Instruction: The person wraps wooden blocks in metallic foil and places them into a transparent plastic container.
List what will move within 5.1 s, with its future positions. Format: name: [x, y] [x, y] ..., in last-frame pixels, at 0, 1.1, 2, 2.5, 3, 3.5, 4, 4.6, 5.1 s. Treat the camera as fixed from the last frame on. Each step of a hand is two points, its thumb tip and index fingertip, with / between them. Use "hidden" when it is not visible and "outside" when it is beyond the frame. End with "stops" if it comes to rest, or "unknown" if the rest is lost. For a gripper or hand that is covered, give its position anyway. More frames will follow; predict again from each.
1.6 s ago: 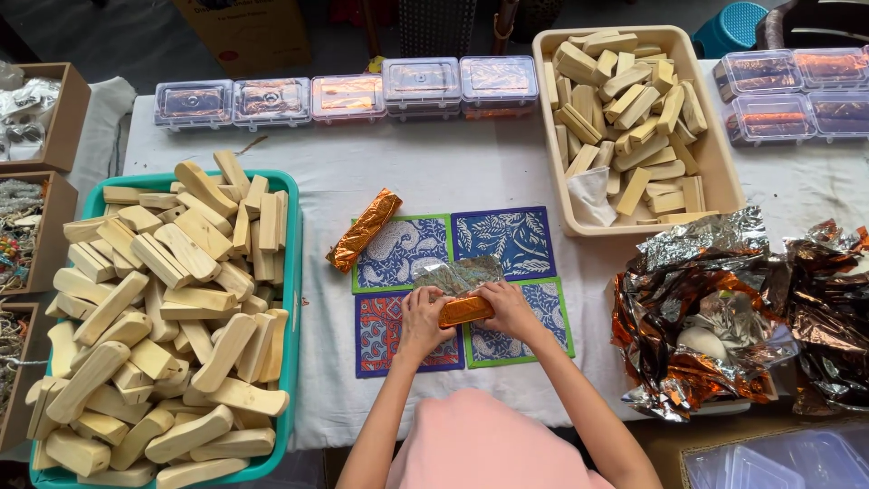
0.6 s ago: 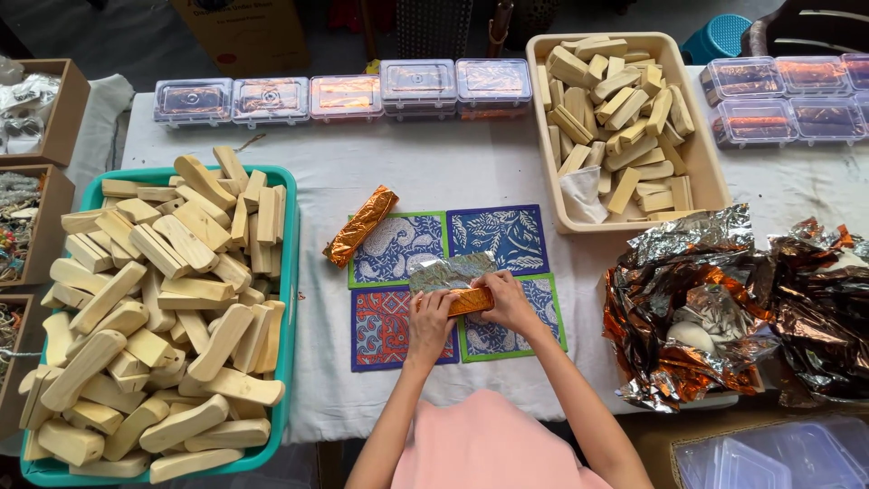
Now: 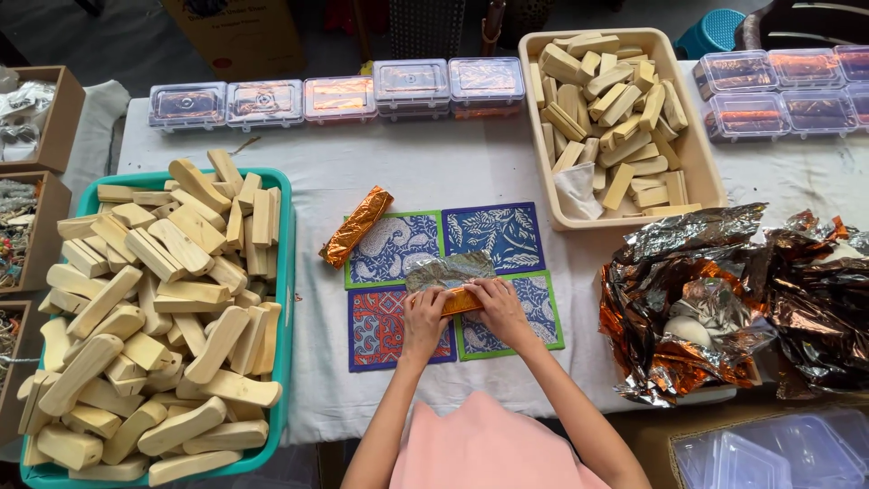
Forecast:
left hand: [449, 318]/[450, 293] [454, 321]/[451, 286] [441, 314]/[441, 288] [443, 313]/[442, 286] [447, 318]/[440, 294] [442, 312]/[430, 290] [452, 312]/[445, 270] [474, 310]/[471, 298] [469, 324]/[473, 308]
right hand: [484, 308]/[467, 283] [480, 311]/[472, 285] [489, 319]/[487, 274] [509, 299]/[523, 271] [477, 315]/[471, 281] [477, 301]/[465, 273] [481, 301]/[465, 273] [488, 294]/[480, 287] [478, 299]/[474, 292]

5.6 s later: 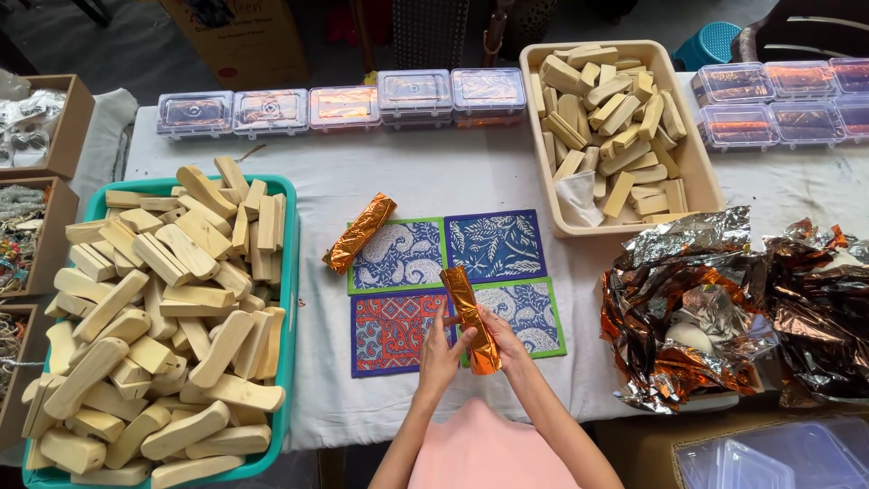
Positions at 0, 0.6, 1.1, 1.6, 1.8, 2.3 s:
copper foil-wrapped wooden block: [470, 319] [476, 353] [442, 335] [420, 305] [407, 293] [366, 240]
left hand: [475, 331]/[442, 300] [448, 354]/[454, 331] [432, 348]/[424, 337] [402, 317]/[402, 309] [388, 306]/[385, 300] [353, 257]/[345, 257]
right hand: [480, 309]/[472, 305] [466, 331]/[458, 340] [471, 310]/[455, 295] [444, 290]/[444, 278] [430, 275]/[431, 262] [383, 221]/[393, 206]

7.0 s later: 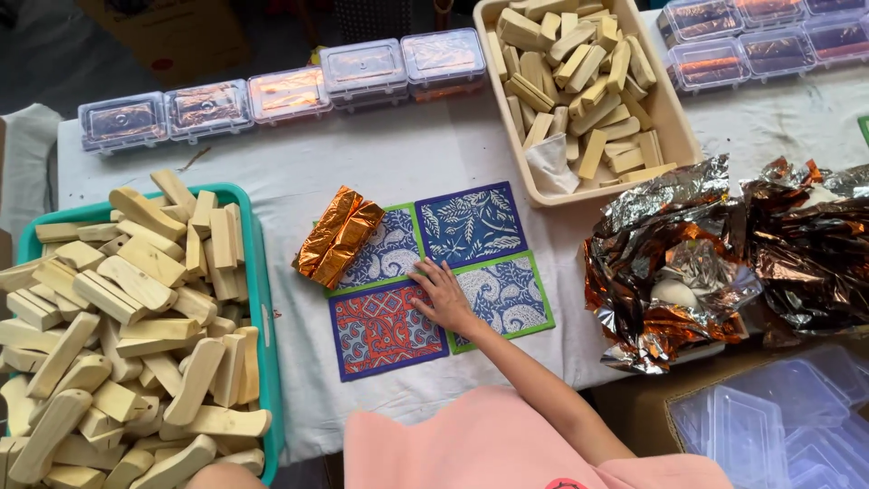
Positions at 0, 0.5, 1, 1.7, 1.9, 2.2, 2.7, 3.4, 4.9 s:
clear plastic container with hinged lid: [744, 437] [744, 437] [744, 437] [772, 424] [829, 405] [717, 446] [474, 313] [439, 319] [434, 307]
left hand: [417, 461]/[384, 445] [442, 342]/[410, 321] [462, 329]/[441, 294] [461, 328]/[443, 296] [460, 328]/[442, 297] [460, 327]/[442, 296] [480, 354]/[447, 311] [446, 355]/[419, 307] [419, 335]/[407, 303]
right hand: [411, 302]/[408, 273] [475, 350]/[469, 332] unknown

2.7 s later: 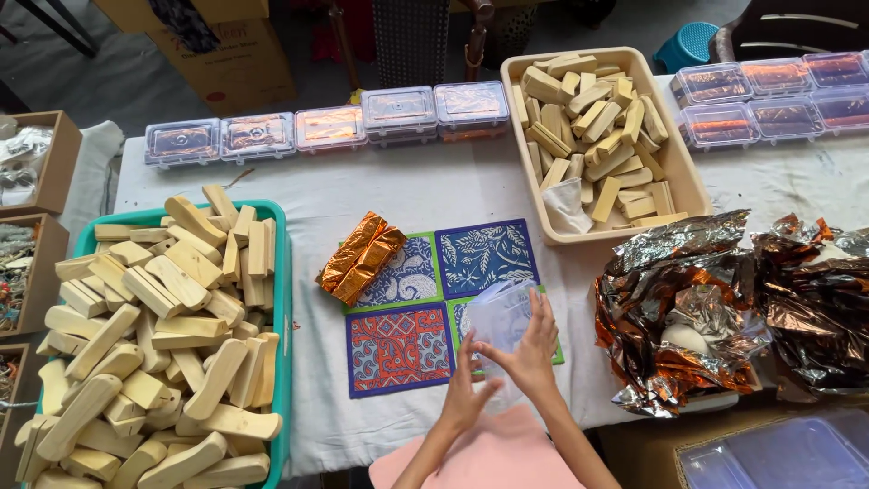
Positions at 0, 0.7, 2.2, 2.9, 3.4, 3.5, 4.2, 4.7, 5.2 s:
clear plastic container with hinged lid: [500, 321] [464, 329] [456, 322] [452, 287] stops
small white cloth: [566, 206] [566, 206] [566, 206] [566, 206] [566, 206] [566, 206] [561, 199] [452, 314] [463, 294]
left hand: [497, 374]/[467, 329] [464, 371]/[440, 322] [438, 350]/[428, 319] [430, 315]/[414, 304] [442, 331]/[419, 304] stops
right hand: [479, 344]/[535, 291] [504, 330]/[516, 307] [481, 354]/[484, 325] [448, 341]/[447, 320] [522, 246]/[523, 234] [542, 224]/[544, 213] [552, 221]/[555, 213] [475, 309]/[469, 295] [467, 310]/[465, 298]

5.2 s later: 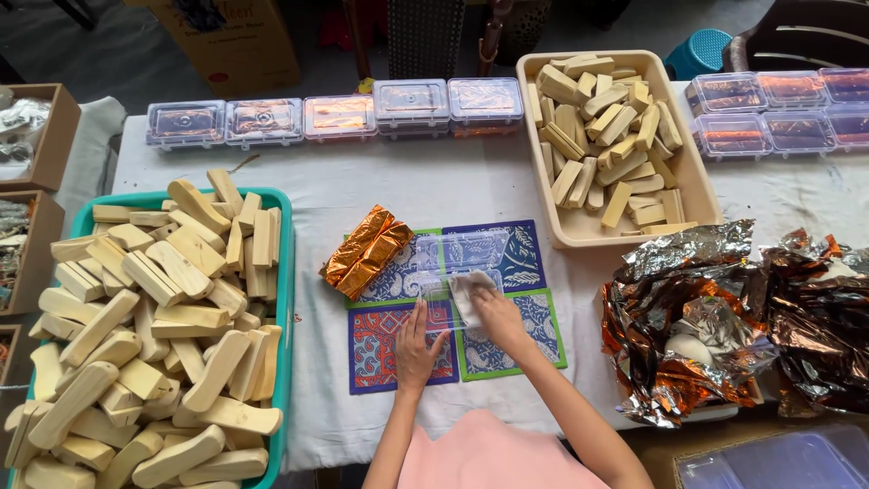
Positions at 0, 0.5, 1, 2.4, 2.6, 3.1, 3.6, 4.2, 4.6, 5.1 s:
small white cloth: [470, 295] [434, 294] [448, 315] [476, 306] [466, 309] [430, 296] [476, 285] [444, 316] [429, 303] [471, 287]
right hand: [473, 311]/[470, 299] [441, 308]/[427, 291] [464, 322]/[455, 324] [485, 310]/[478, 305] [480, 317]/[471, 316] [439, 310]/[428, 298] [482, 300]/[476, 287] [458, 314]/[449, 317] [433, 306]/[426, 303] [481, 303]/[469, 289]

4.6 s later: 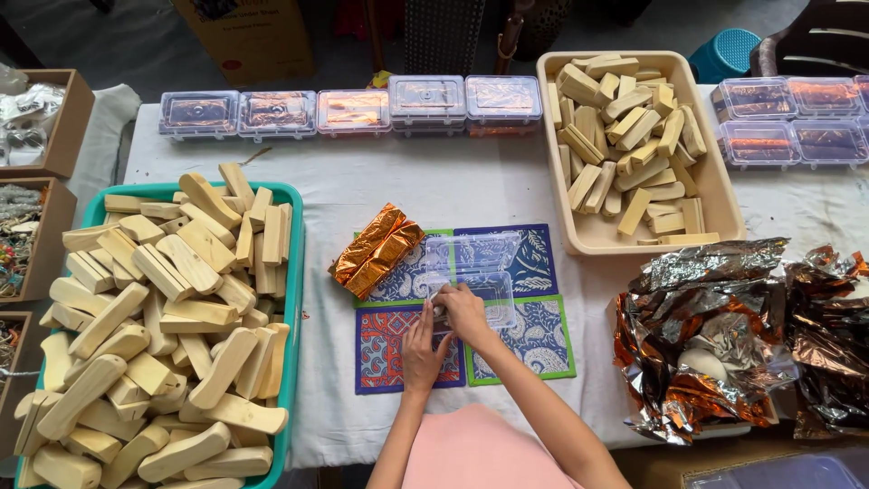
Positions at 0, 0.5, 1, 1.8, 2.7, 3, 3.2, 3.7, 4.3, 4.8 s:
copper foil-wrapped wooden block: [387, 259] [387, 259] [387, 259] [387, 259] [385, 251] [386, 251] [384, 252] [386, 247] [448, 301] [463, 304]
small white cloth: [439, 303] [481, 289] [466, 313] [623, 210] [588, 227] stops
left hand: [452, 333]/[428, 302] [454, 334]/[427, 302] [455, 334]/[428, 302] [455, 333]/[428, 301] [386, 270]/[370, 249] [392, 272]/[369, 248] [394, 271]/[368, 248] [393, 271]/[369, 257] [442, 303]/[448, 298] [466, 309]/[454, 291]
right hand: [442, 307]/[435, 303] [491, 305]/[479, 290] [477, 312]/[475, 312] [596, 225]/[624, 212] [527, 332]/[538, 310] [488, 341]/[486, 318] [493, 333]/[480, 319] [462, 345]/[467, 307] [477, 292]/[450, 287] [482, 296]/[479, 286]

